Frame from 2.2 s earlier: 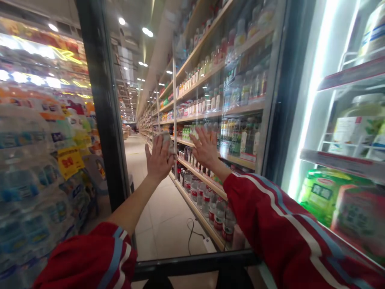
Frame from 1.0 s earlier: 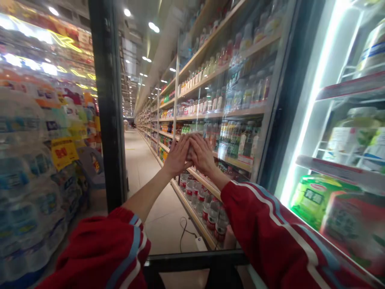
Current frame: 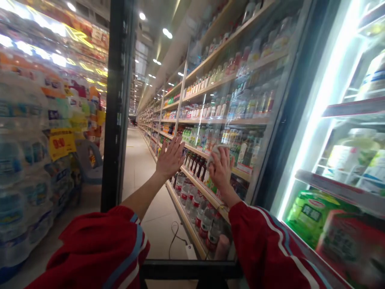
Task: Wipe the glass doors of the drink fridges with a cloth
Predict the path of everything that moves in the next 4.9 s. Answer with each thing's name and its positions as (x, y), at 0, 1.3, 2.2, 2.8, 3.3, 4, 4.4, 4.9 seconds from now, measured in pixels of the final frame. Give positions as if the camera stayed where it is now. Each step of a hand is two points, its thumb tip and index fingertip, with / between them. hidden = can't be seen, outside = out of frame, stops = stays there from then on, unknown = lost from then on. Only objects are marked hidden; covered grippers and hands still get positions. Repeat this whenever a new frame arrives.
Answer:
grey-white cleaning cloth: (218, 157) (234, 158) (247, 164) (258, 164) (257, 158) (251, 153) (232, 149) (221, 146)
left hand: (184, 156)/(185, 142) (199, 158)/(203, 145) (210, 165)/(218, 157) (219, 164)/(225, 152) (211, 160)/(217, 148) (202, 159)/(206, 146) (202, 159)/(206, 145) (197, 155)/(199, 141)
right hand: (211, 163)/(210, 153) (224, 166)/(226, 156) (240, 169)/(241, 158) (248, 168)/(252, 156) (250, 162)/(254, 150) (243, 157)/(248, 144) (224, 155)/(226, 143) (215, 155)/(213, 144)

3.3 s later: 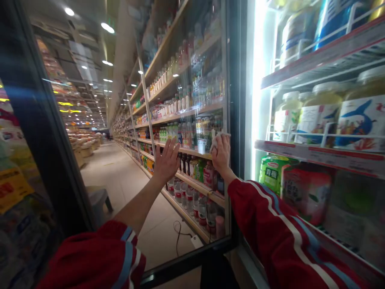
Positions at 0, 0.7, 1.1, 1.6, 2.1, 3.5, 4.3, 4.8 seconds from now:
grey-white cleaning cloth: (220, 143) (213, 139) (195, 142) (184, 141) (178, 142) (155, 140) (121, 154) (96, 156)
left hand: (178, 158)/(180, 144) (170, 160)/(169, 145) (169, 159)/(168, 145) (162, 157)/(160, 143) (159, 156)/(155, 141) (125, 166)/(117, 152) (104, 175)/(98, 159) (86, 177)/(75, 160)
right hand: (216, 148)/(216, 136) (208, 145)/(209, 132) (190, 149)/(189, 137) (181, 152)/(176, 142) (173, 154)/(168, 144) (149, 150)/(146, 139) (119, 169)/(111, 162) (95, 170)/(86, 162)

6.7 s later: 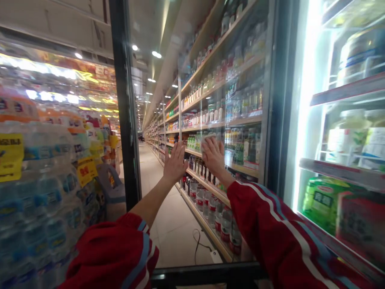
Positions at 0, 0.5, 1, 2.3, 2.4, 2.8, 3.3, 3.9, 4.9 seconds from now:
grey-white cleaning cloth: (209, 144) (224, 148) (242, 151) (212, 157) (200, 158) (186, 163) (163, 165) (183, 170) (187, 163)
left hand: (187, 160)/(186, 146) (204, 163)/(204, 150) (214, 166)/(214, 152) (214, 170)/(218, 161) (205, 169)/(208, 160) (193, 176)/(191, 164) (174, 176)/(168, 162) (186, 182)/(186, 170) (192, 174)/(189, 160)
right hand: (204, 152)/(201, 144) (218, 157)/(216, 148) (235, 158)/(234, 148) (234, 161)/(234, 147) (224, 165)/(223, 152) (209, 169)/(209, 157) (208, 171)/(209, 159) (208, 175)/(207, 163) (211, 181)/(208, 168)

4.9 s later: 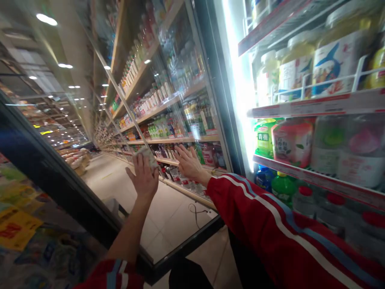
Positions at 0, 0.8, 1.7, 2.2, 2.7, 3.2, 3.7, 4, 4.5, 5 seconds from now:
grey-white cleaning cloth: (146, 159) (157, 158) (178, 154) (190, 151) (199, 148) (209, 146) (221, 147) (207, 156) (193, 166) (185, 169)
left hand: (158, 168)/(147, 155) (161, 179)/(143, 165) (170, 174)/(157, 162) (179, 171)/(170, 159) (193, 167)/(186, 155) (197, 167)/(191, 155) (199, 169)/(195, 158) (199, 173)/(195, 161) (189, 180)/(185, 167) (180, 187)/(175, 174)
right hand: (180, 165)/(172, 154) (162, 172)/(157, 164) (180, 167)/(173, 159) (189, 162)/(184, 153) (198, 158)/(193, 149) (207, 153)/(202, 144) (217, 155)/(216, 144) (208, 168)/(202, 159) (196, 177)/(188, 170) (187, 181)/(180, 174)

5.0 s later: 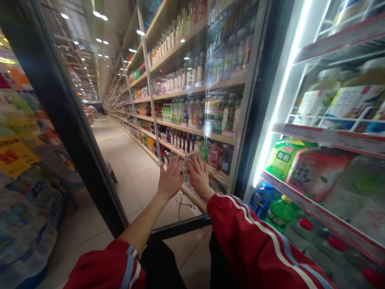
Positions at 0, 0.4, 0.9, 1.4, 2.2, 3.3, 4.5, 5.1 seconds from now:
grey-white cleaning cloth: (192, 159) (199, 154) (188, 155) (171, 157) (152, 159) (131, 169) (115, 154) (113, 139)
left hand: (182, 174)/(182, 161) (174, 178)/(174, 163) (162, 181)/(160, 166) (155, 184)/(151, 170) (151, 182)/(148, 168) (141, 178)/(135, 166) (132, 164)/(118, 150) (130, 151)/(116, 136)
right hand: (190, 171)/(186, 163) (194, 167)/(191, 157) (184, 167)/(180, 157) (172, 169)/(166, 159) (155, 174)/(147, 165) (172, 145)/(167, 131) (172, 145)/(166, 133) (172, 147)/(167, 136)

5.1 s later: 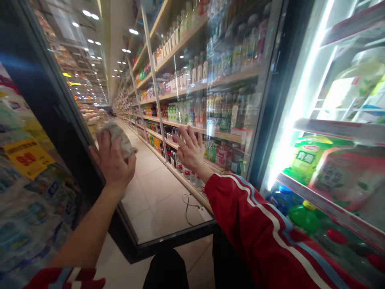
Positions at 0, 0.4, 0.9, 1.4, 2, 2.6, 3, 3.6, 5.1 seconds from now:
grey-white cleaning cloth: (115, 140) (118, 136) (115, 134) (131, 135) (135, 138) (128, 127) (133, 125) (159, 134) (186, 135)
left hand: (134, 153)/(119, 138) (138, 149)/(122, 134) (136, 148)/(118, 130) (147, 148)/(134, 131) (145, 150)/(140, 132) (141, 140)/(129, 119) (147, 139)/(138, 118) (166, 146)/(166, 128) (191, 147)/(192, 132)
right hand: (178, 148)/(172, 136) (160, 137)/(152, 119) (154, 131)/(150, 111) (155, 131)/(151, 111) (158, 131)/(150, 113) (164, 133)/(159, 115) (171, 132)/(166, 115) (185, 131)/(178, 117) (201, 132)/(198, 118)

